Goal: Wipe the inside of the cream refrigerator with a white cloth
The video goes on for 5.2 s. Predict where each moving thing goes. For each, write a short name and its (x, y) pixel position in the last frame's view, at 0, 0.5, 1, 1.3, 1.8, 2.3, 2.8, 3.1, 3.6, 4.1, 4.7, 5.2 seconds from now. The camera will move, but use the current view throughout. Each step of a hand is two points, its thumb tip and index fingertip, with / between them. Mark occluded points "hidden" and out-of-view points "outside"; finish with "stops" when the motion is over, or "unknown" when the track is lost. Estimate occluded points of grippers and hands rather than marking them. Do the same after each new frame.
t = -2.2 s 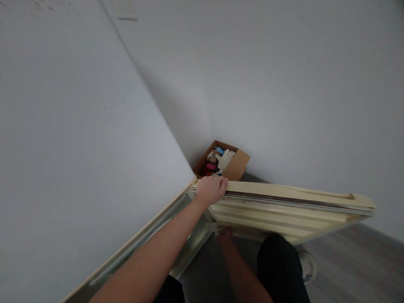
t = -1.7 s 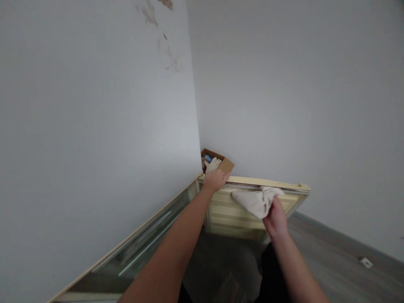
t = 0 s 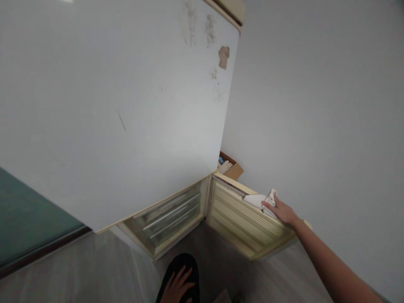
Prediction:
white cloth: (263, 202) (247, 224) (233, 230) (227, 232) (223, 233) (220, 231) (217, 238) (217, 237) (219, 236) (211, 238) outside outside
lower refrigerator door: (247, 219) (240, 239) (228, 247) (221, 246) (218, 248) (217, 250) (216, 256) (214, 256) (216, 255) (210, 256) (185, 248) (175, 243)
left hand: (189, 299)/(196, 286) outside outside outside outside outside outside outside unknown
right hand: (264, 202)/(271, 195) (243, 231)/(251, 217) (231, 241)/(240, 225) (225, 243)/(233, 233) (220, 243)/(231, 229) (218, 243)/(230, 229) (221, 243)/(225, 230) (218, 244)/(225, 229) (216, 244)/(226, 227) (215, 242)/(219, 228) outside/(243, 294) outside

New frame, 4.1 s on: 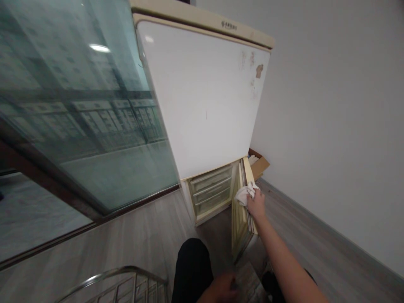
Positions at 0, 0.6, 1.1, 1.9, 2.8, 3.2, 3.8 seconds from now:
white cloth: (246, 194) (262, 247) (279, 261) (279, 260) (275, 260) stops
lower refrigerator door: (244, 212) (226, 203) (220, 199) (214, 193) stops
left hand: (241, 293)/(241, 278) (214, 217)/(207, 211) (197, 203)/(191, 200) (185, 186)/(181, 188) (200, 271)/(198, 249) unknown
right hand: (250, 195)/(251, 189) (273, 251)/(270, 242) (286, 264)/(288, 258) (286, 263)/(287, 257) (285, 258)/(280, 253) stops

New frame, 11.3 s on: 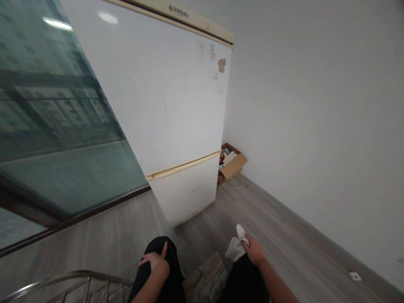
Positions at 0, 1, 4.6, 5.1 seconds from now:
upper refrigerator door: (165, 94) (165, 94) (164, 97) (181, 106)
left hand: (159, 272)/(163, 243) (161, 276)/(162, 244) (150, 165)/(142, 162) (162, 210)/(159, 207)

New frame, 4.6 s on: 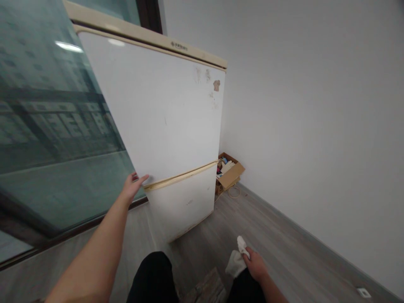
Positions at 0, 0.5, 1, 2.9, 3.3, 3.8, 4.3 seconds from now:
white cloth: (238, 258) (231, 258) (267, 222) (239, 255) stops
upper refrigerator door: (164, 112) (180, 120) (262, 133) (278, 129) stops
left hand: (149, 176)/(140, 173) (159, 222)/(156, 219) (151, 284)/(153, 279) (150, 185)/(144, 187) stops
right hand: (243, 254)/(242, 253) (236, 252)/(236, 249) (270, 213)/(267, 216) (242, 258)/(242, 258) stops

